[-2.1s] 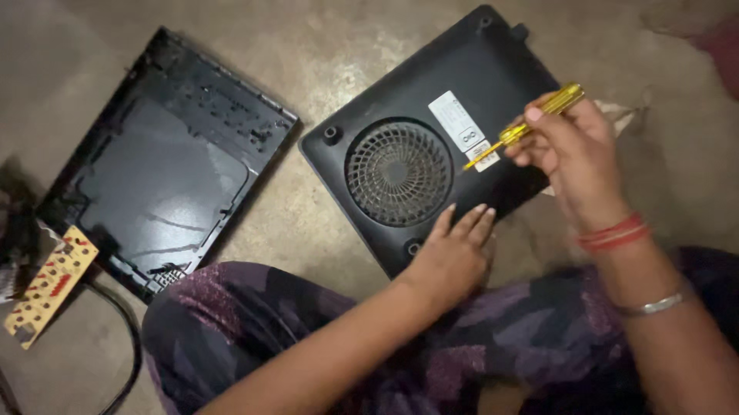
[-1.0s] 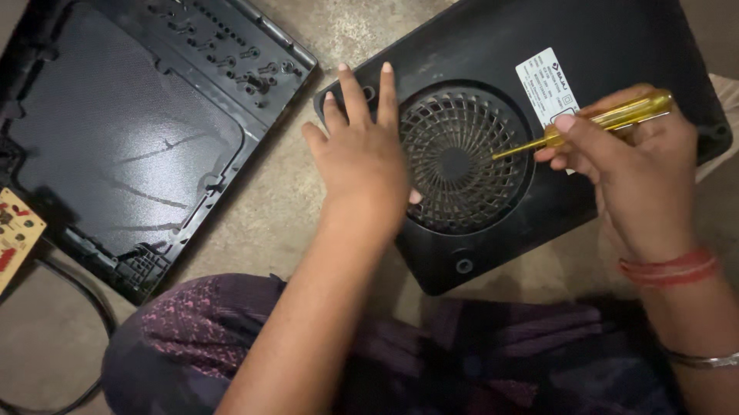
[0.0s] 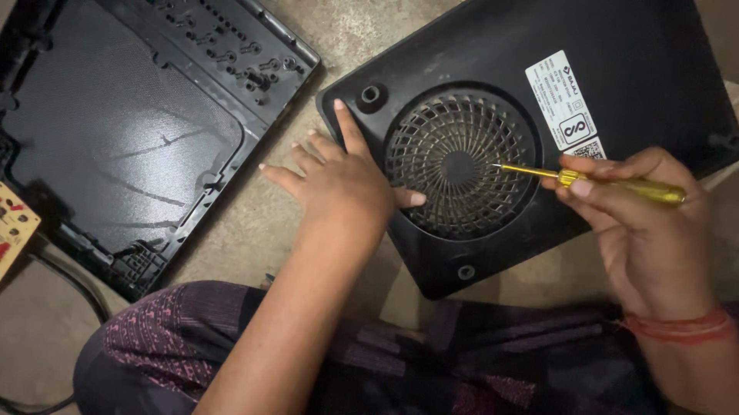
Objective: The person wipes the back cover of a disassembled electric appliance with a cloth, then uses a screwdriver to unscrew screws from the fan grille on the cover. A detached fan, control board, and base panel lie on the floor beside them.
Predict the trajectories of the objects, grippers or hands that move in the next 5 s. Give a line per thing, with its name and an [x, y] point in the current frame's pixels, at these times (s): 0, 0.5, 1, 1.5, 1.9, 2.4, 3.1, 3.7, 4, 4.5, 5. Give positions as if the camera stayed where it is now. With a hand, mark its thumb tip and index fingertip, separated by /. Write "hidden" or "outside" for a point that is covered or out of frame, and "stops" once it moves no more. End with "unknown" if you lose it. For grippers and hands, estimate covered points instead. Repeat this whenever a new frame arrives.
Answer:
yellow screwdriver: [589, 181] [612, 177] [590, 192] [591, 186] [576, 199] [559, 174] [613, 156] [592, 165] [577, 151] [584, 117] [590, 118]
right hand: [588, 176]/[604, 172] [605, 180]/[625, 192] [578, 196]/[597, 202] [587, 191]/[611, 194] [549, 203]/[564, 206] [525, 170]/[537, 165] [618, 141]/[615, 146] [560, 162]/[584, 140] [548, 157]/[572, 135] [563, 122]/[586, 103] [566, 120]/[594, 99]

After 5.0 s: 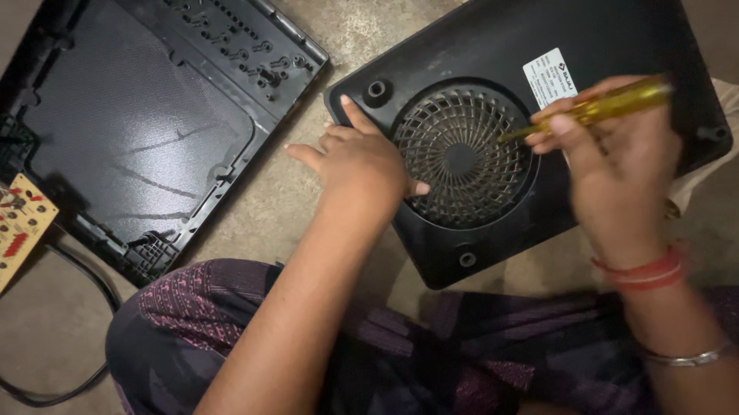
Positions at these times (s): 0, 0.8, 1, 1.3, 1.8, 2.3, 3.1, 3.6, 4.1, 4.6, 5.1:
yellow screwdriver: [587, 113] [612, 125] [601, 137] [571, 166] [567, 179] [569, 172] [583, 174] [583, 172] [578, 168] [612, 152] [564, 156]
left hand: [429, 191]/[338, 100] [429, 191]/[337, 98] [429, 191]/[337, 96] [430, 192]/[339, 100] [430, 192]/[341, 98] [432, 188]/[342, 98] [429, 191]/[340, 96] [432, 185]/[343, 93] [508, 187]/[498, 177] [356, 137]/[338, 95] [412, 171]/[349, 70]
right hand: [564, 116]/[590, 95] [601, 118]/[615, 107] [583, 132]/[605, 121] [551, 154]/[566, 149] [545, 176]/[561, 166] [573, 173]/[580, 173] [558, 164]/[573, 162] [573, 176]/[592, 162] [575, 163]/[579, 158] [612, 139]/[625, 139] [548, 158]/[557, 147]

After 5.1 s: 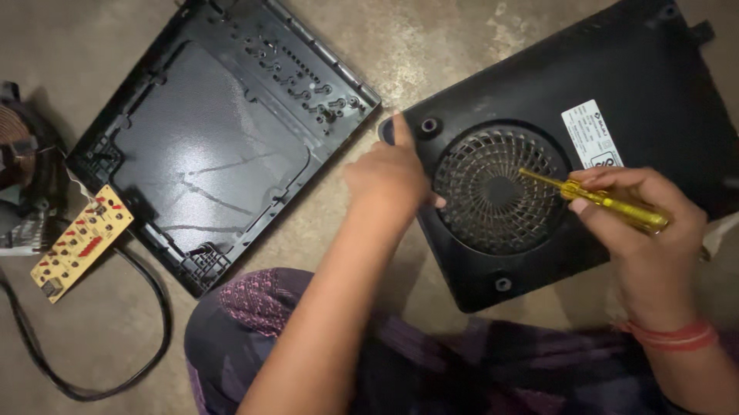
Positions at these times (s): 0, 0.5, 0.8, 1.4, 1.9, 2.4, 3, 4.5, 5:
yellow screwdriver: [595, 198] [525, 164] [519, 164] [519, 171] [518, 170] [577, 159] [602, 243] [511, 219] [510, 229]
left hand: [445, 204]/[391, 112] [463, 217]/[401, 115] [466, 216]/[404, 117] [466, 218]/[403, 116] [466, 217]/[403, 116] [486, 153]/[485, 161] [466, 193]/[425, 77] [472, 203]/[438, 87] [467, 199]/[437, 90]
right hand: [579, 200]/[588, 190] [509, 167]/[526, 159] [506, 167]/[521, 160] [504, 172]/[520, 169] [503, 170]/[515, 175] [578, 154]/[579, 149] [606, 255]/[607, 239] [507, 222]/[515, 217] [498, 247]/[509, 231]

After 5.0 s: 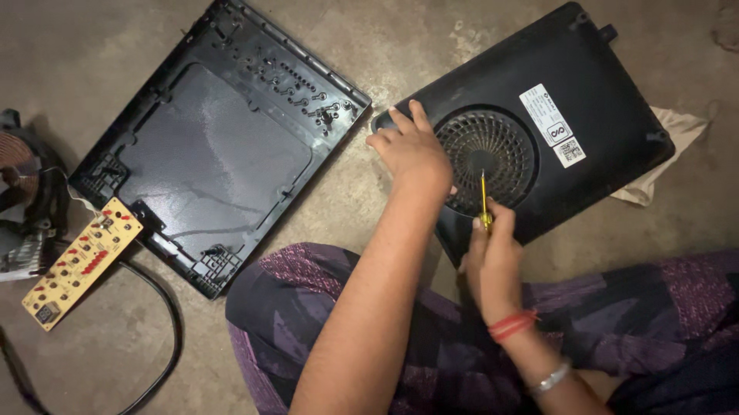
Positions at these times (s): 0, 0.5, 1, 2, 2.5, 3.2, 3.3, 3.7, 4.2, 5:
yellow screwdriver: [485, 210] [516, 196] [408, 212] [478, 216] [509, 202] [520, 193] [517, 191] [507, 188] [501, 186] [497, 179]
left hand: [445, 190]/[409, 100] [416, 151]/[406, 108] [367, 132]/[346, 97] [440, 163]/[460, 146] [433, 132]/[420, 138] [442, 188]/[406, 94] [442, 187]/[406, 93] [444, 188]/[407, 93] stops
right hand: [478, 227]/[484, 212] [504, 208]/[523, 185] [411, 231]/[414, 215] [501, 213]/[461, 198] [522, 197]/[498, 186] [517, 197]/[519, 185] [514, 195]/[517, 183] [502, 189]/[506, 183] [499, 188]/[502, 185] [497, 181]/[504, 181]

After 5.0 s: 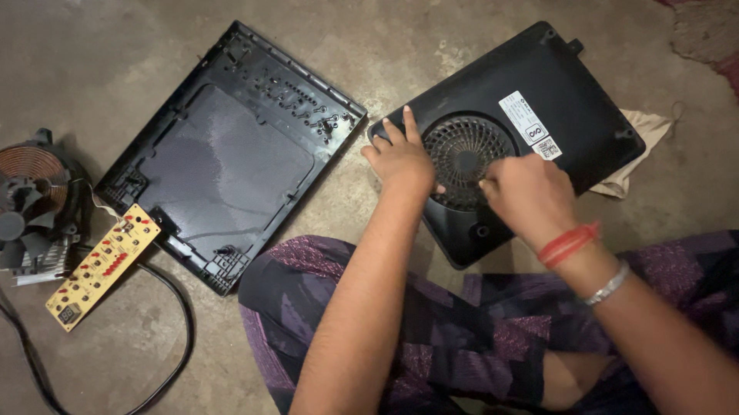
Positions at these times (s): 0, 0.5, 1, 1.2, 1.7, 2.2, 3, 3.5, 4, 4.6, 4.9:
yellow screwdriver: [485, 181] [477, 188] [503, 206] [511, 206] [497, 207] [530, 203] [537, 192] [531, 192] [514, 205] [516, 204] [529, 195]
left hand: [443, 191]/[403, 106] [443, 191]/[405, 107] [441, 189]/[403, 105] [434, 171]/[414, 104] [472, 173]/[461, 169] [423, 188]/[390, 126] [438, 208]/[398, 114] [435, 212]/[394, 117] stops
right hand: [485, 183]/[492, 183] [482, 191]/[489, 196] [500, 214]/[514, 200] [501, 216]/[514, 200] [490, 217]/[500, 200] [526, 209]/[536, 199] [514, 187]/[523, 184] [513, 189]/[519, 185] [496, 197]/[502, 194] [499, 198]/[506, 195] [520, 191]/[523, 187]

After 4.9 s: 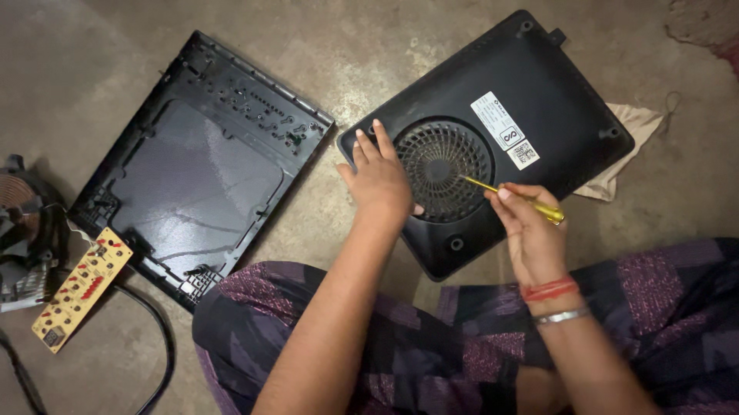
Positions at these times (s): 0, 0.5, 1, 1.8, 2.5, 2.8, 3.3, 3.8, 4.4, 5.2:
yellow screwdriver: [513, 197] [486, 214] [465, 219] [525, 199] [496, 201] [508, 183] [490, 199] [512, 201] [523, 198] [551, 181]
left hand: [421, 213]/[371, 121] [418, 214]/[371, 121] [416, 211]/[368, 119] [417, 213]/[368, 121] [418, 213]/[369, 121] [418, 211]/[370, 120] [418, 212]/[368, 122] [416, 213]/[367, 121] [430, 194]/[417, 136] [364, 188]/[361, 185]
right hand: [503, 192]/[506, 188] [471, 210]/[474, 204] [464, 215]/[460, 206] [516, 192]/[524, 190] [481, 197]/[490, 190] [491, 187]/[499, 178] [475, 200]/[483, 196] [499, 200]/[516, 198] [512, 211]/[526, 200] [538, 185]/[549, 174]

